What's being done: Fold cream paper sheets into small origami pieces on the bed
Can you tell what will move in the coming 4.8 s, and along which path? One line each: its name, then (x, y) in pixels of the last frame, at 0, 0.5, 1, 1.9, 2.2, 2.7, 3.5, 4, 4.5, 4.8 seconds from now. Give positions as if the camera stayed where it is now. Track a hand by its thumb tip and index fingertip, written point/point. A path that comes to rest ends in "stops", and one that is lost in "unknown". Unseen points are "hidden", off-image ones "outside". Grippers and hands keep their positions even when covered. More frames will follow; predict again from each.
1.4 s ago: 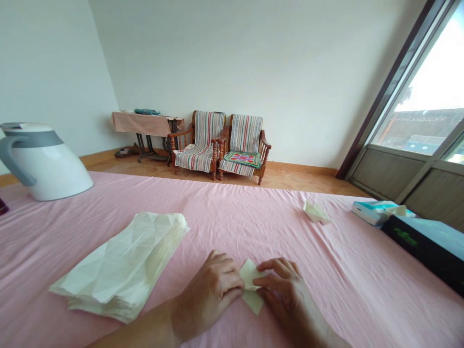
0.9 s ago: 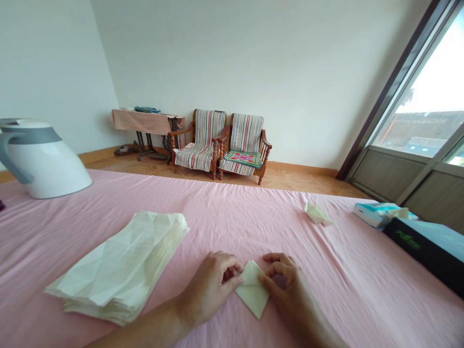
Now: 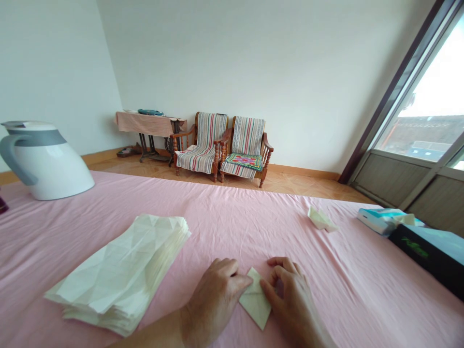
left hand: (249, 286)/(253, 293) (249, 288)/(255, 291) (243, 293)/(258, 272) (243, 287)/(250, 287) (248, 287)/(254, 292) (252, 287)/(254, 294) (250, 287)/(253, 293) (255, 302)/(263, 297) (250, 302)/(265, 293) (252, 302)/(263, 297)
right hand: (268, 279)/(269, 292) (269, 279)/(269, 290) (267, 281)/(269, 292) (270, 282)/(271, 292) (271, 284)/(271, 294) (273, 283)/(271, 291) (272, 280)/(270, 289) (272, 280)/(270, 289) (285, 280)/(280, 276) (279, 304)/(259, 301)

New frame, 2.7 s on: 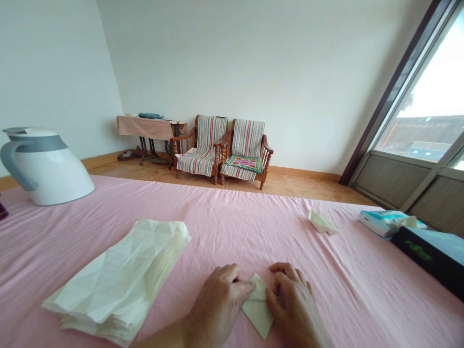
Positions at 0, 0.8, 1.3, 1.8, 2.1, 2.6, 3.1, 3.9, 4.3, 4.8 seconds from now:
small folded cream paper: (258, 304) (259, 305) (262, 306) (265, 305) (261, 306) (259, 304) (259, 304) (257, 301) (258, 293) (257, 300)
left hand: (253, 294)/(255, 301) (251, 293)/(254, 300) (256, 309)/(264, 304) (251, 310)/(266, 300) (254, 309)/(264, 304) (240, 319)/(253, 314) (243, 312)/(253, 308) (246, 314)/(252, 304) (246, 298)/(246, 308) (240, 298)/(251, 293)
right hand: (274, 289)/(272, 297) (273, 286)/(272, 295) (274, 286)/(271, 295) (286, 285)/(282, 282) (281, 312)/(261, 308) (286, 316)/(267, 306) (286, 316)/(265, 307) (265, 321)/(259, 310) (269, 314)/(257, 300) (279, 305)/(270, 276)

